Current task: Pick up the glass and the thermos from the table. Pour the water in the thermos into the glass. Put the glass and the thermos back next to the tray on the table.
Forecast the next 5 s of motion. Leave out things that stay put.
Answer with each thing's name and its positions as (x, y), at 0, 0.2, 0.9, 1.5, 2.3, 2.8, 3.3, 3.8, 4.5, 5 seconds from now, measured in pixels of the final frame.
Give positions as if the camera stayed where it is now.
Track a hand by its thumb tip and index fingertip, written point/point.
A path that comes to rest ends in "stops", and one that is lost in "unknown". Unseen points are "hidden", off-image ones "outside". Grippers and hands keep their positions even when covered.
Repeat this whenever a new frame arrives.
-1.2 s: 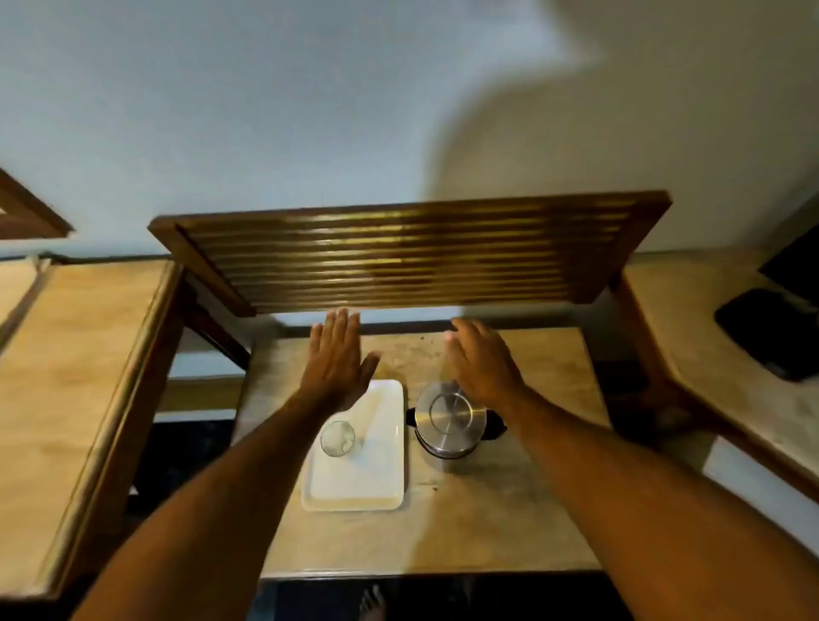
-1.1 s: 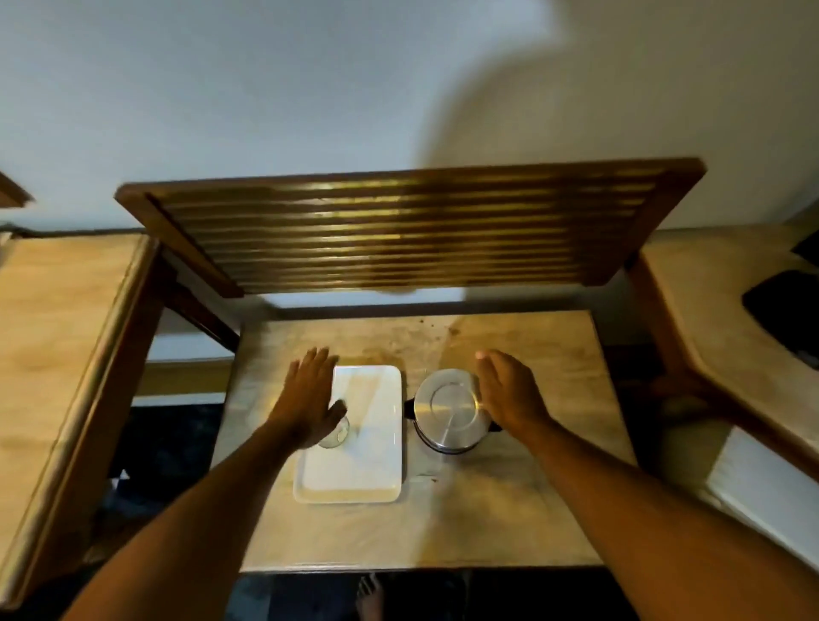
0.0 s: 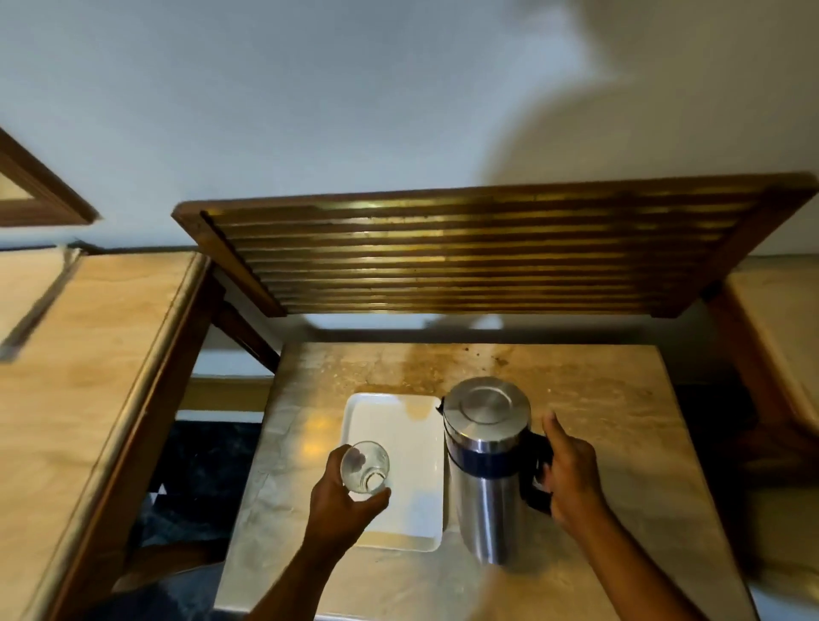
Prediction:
clear drinking glass: (366, 470) (352, 455) hidden hidden outside hidden hidden hidden (259, 226) (403, 422)
steel thermos with dark handle: (486, 467) (488, 464) hidden hidden hidden hidden hidden hidden (546, 300) (508, 430)
left hand: (388, 498)/(363, 457) (384, 487)/(358, 433) (249, 253)/(133, 64) (225, 152)/outside (229, 98)/outside (240, 103)/outside (268, 90)/outside (244, 109)/outside (382, 308)/(319, 196) (426, 446)/(397, 404)
right hand: (543, 415)/(530, 453) (554, 403)/(559, 442) unknown

